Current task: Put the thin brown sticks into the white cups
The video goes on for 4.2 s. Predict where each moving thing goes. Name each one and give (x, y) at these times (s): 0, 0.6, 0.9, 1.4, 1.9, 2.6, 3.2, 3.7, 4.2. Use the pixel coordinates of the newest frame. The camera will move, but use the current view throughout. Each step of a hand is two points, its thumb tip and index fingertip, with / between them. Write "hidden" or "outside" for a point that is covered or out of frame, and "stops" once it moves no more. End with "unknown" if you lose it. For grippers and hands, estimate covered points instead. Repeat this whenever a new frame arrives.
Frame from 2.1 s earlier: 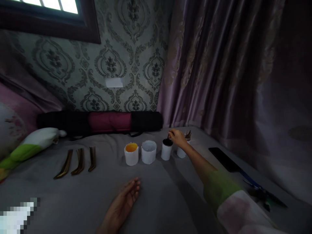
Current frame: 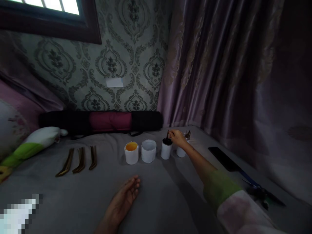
left hand: (136, 182)/(137, 177) (136, 182)/(137, 177) (136, 182)/(137, 177) (135, 182)/(137, 177) (135, 181)/(138, 177) (136, 182)/(137, 177) (136, 180)/(137, 177) (133, 176)/(133, 176) (122, 167)/(122, 167)
right hand: (170, 133)/(169, 137) (173, 131)/(170, 135) (173, 132)/(171, 134) (172, 137)/(170, 139) (168, 147)/(166, 149) (156, 161)/(157, 169) stops

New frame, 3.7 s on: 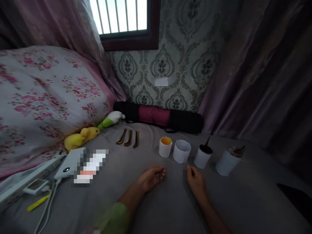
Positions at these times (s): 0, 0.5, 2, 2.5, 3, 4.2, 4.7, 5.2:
left hand: (163, 168)/(164, 168) (156, 156)/(156, 156) (137, 141)/(137, 141) (135, 141)/(135, 141) (136, 143)/(136, 143) (136, 144)/(136, 144) (137, 143)/(137, 143) (138, 140)/(138, 141)

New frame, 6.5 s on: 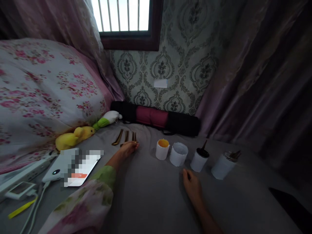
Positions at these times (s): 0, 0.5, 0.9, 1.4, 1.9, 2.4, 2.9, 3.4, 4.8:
thin brown stick: (136, 138) (138, 140) (147, 148) (160, 152) (165, 155) (172, 159) (176, 170) (177, 173) (180, 173)
left hand: (137, 144)/(138, 142) (141, 150)/(141, 147) (149, 157)/(150, 154) (162, 171)/(162, 165) (162, 173)/(164, 169) (164, 179)/(169, 176) (164, 183)/(171, 180) (162, 184)/(170, 179) (163, 178)/(165, 176)
right hand: (184, 170)/(182, 176) (184, 170)/(183, 178) (185, 171)/(183, 178) (184, 173)/(182, 178) (183, 173)/(180, 175) (179, 172)/(175, 173) (179, 171)/(174, 171) (177, 171)/(173, 172) (179, 171)/(176, 171)

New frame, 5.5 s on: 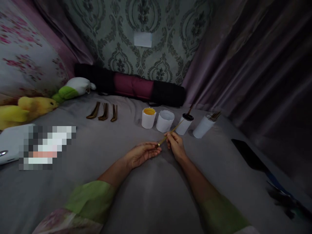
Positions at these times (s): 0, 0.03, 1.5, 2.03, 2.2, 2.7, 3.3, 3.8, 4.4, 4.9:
thin brown stick: (169, 133) (169, 133) (171, 134) (171, 135) (172, 134) (172, 136) (177, 134) (190, 125) (201, 112) (204, 109)
right hand: (168, 133)/(165, 136) (168, 133)/(165, 136) (177, 126)/(172, 129) (183, 120)/(179, 122) (185, 119)/(182, 122) (188, 120)/(185, 124) (196, 117)/(193, 122) (209, 107)/(206, 113) (225, 91)/(219, 98) (228, 89)/(222, 94)

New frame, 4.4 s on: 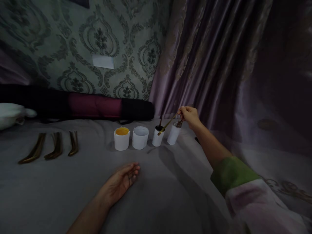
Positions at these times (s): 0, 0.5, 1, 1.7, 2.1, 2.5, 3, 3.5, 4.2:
thin brown stick: (169, 123) (171, 119) (169, 119) (165, 121) (164, 122) (164, 123) stops
right hand: (180, 105)/(178, 110) (182, 103)/(179, 107) (177, 105)/(174, 108) (169, 111)/(166, 115) (167, 114)/(165, 117) (166, 115)/(164, 119) (165, 117)/(163, 121) (165, 118)/(163, 122) (164, 119)/(162, 124)

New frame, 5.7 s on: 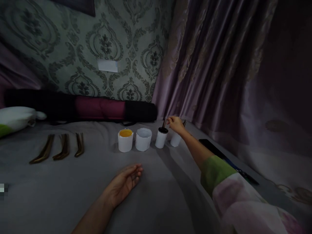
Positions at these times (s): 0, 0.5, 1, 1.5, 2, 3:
right hand: (169, 119)/(166, 121) (171, 117)/(168, 119) (171, 118)/(169, 120) (166, 126)/(163, 129) (159, 134)/(156, 139) (145, 148)/(144, 155)

